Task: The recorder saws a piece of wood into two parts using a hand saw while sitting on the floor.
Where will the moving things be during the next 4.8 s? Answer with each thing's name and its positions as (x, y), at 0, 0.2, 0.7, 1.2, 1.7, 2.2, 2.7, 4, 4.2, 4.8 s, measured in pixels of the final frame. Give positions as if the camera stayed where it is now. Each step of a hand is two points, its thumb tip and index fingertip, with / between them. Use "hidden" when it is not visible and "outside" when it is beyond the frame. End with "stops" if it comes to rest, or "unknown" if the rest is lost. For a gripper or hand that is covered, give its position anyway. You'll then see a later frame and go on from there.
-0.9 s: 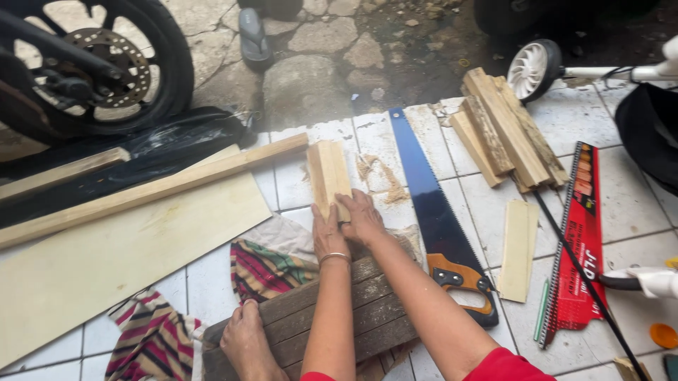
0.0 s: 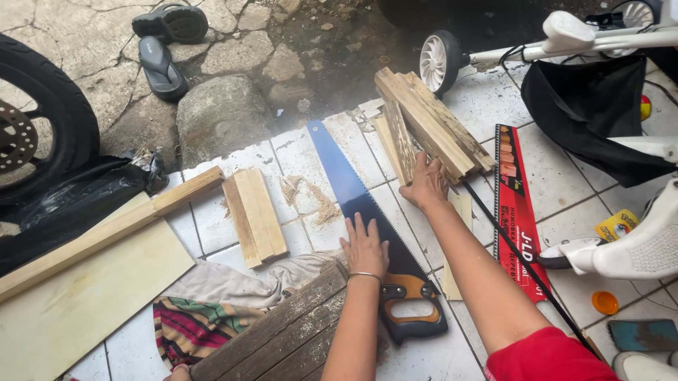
pair of pale short wood blocks: (254, 216) (254, 216) (248, 221) (244, 227) (240, 227) (244, 220) (244, 219) (231, 221) stops
pair of short wood blocks with bark: (396, 143) (393, 145) (257, 194) (242, 217) (250, 215) stops
blue hand saw with orange handle: (371, 228) (371, 228) (371, 228) (371, 228) (371, 228) (371, 228) (371, 228) (393, 248) (402, 260) (394, 250)
left hand: (386, 244)/(373, 219) (393, 239)/(384, 211) (291, 259)/(217, 238) (275, 264)/(228, 242) (272, 271)/(227, 239) (271, 266)/(225, 239) (271, 262)/(234, 237) (365, 353)/(308, 306) (358, 324)/(295, 301) (356, 319)/(305, 292)
right hand: (402, 190)/(421, 156) (396, 187)/(418, 149) (277, 232)/(293, 203) (260, 242)/(276, 224) (250, 248)/(282, 209) (255, 250)/(280, 217) (259, 250)/(281, 222) (394, 330)/(428, 299) (404, 349)/(437, 313) (439, 277)/(464, 267)

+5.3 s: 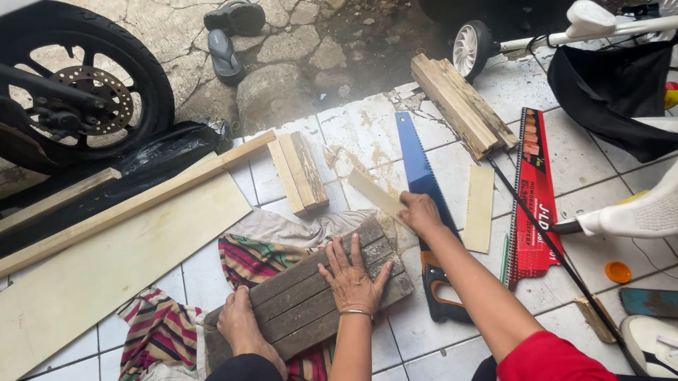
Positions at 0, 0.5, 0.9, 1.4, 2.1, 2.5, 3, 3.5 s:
thin pale plywood strip: (381, 198) (352, 166) (339, 163) (356, 172) (359, 178) (350, 136) (345, 119) (359, 127)
left hand: (391, 263)/(354, 234) (390, 266)/(354, 237) (390, 265)/(353, 235) (387, 266)/(352, 237) (363, 203)/(344, 207) (363, 209)/(344, 214) stops
right hand: (399, 214)/(401, 208) (371, 176)/(371, 170) (356, 168)/(357, 162) (376, 179)/(374, 175) (382, 177)/(381, 170) (365, 152)/(364, 147) (347, 137)/(351, 136) (369, 153)/(372, 150)

